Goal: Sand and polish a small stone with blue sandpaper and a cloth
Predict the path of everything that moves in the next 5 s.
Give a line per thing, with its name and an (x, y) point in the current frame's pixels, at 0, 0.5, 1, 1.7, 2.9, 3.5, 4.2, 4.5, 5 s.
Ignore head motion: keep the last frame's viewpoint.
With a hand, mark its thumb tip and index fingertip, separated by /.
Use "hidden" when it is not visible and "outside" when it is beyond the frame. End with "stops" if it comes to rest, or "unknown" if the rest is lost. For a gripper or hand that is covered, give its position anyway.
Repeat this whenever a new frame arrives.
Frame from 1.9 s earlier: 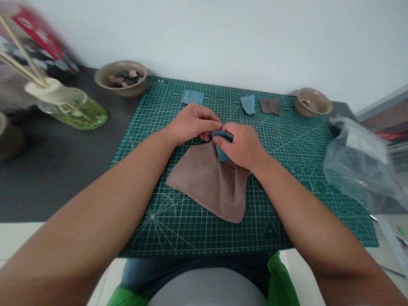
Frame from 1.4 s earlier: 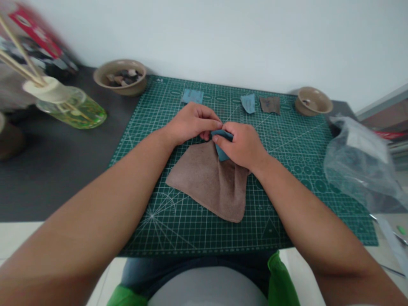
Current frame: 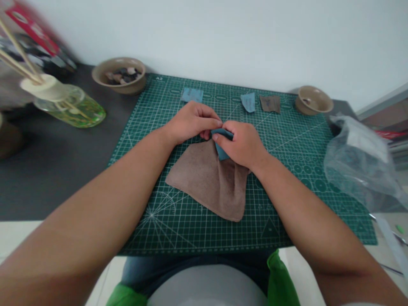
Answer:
left hand: (222, 125)/(221, 129) (221, 124)/(221, 129) (221, 125)/(222, 130) (221, 125)/(221, 129) (222, 125)/(222, 130) (221, 125)/(222, 130) (217, 122)/(220, 121) (211, 126)/(220, 119) (211, 129)/(221, 120)

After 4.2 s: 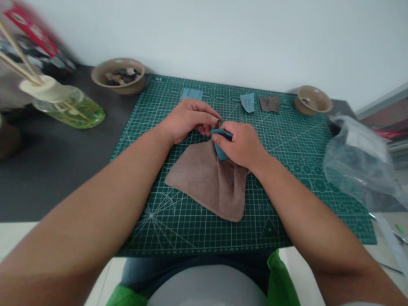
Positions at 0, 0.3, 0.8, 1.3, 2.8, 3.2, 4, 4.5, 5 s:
left hand: (216, 122)/(219, 121) (210, 127)/(219, 120) (210, 130)/(221, 120) (216, 130)/(220, 120) (216, 131)/(217, 122) (217, 130)/(218, 122) (216, 125)/(217, 121) (221, 130)/(215, 126) (223, 128)/(219, 124)
right hand: (214, 135)/(217, 139) (215, 135)/(216, 140) (214, 135)/(216, 139) (215, 135)/(220, 142) (214, 135)/(219, 141) (213, 133)/(220, 141) (212, 132)/(221, 141) (213, 134)/(226, 144) (214, 132)/(226, 144)

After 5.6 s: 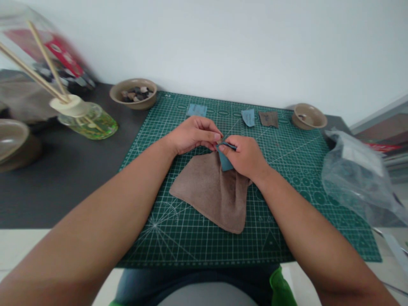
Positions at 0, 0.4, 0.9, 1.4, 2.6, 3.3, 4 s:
folded blue sandpaper: (226, 158) (226, 159) (227, 159) (226, 158) (241, 147) (235, 151) (234, 150)
left hand: (224, 140)/(220, 138) (226, 143)/(221, 139) (224, 140)/(224, 137) (218, 139)/(224, 136) (224, 137)/(226, 136) (226, 145)/(227, 138) (229, 145)/(230, 137)
right hand: (220, 146)/(225, 154) (216, 145)/(228, 155) (217, 146)/(221, 153) (219, 147)/(221, 152) (232, 139)/(232, 137) (227, 141)/(227, 143) (225, 140)/(227, 144)

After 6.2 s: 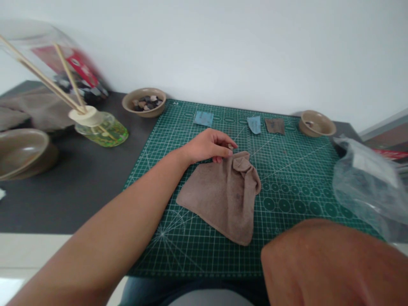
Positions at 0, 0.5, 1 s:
folded blue sandpaper: hidden (306, 203) (280, 133)

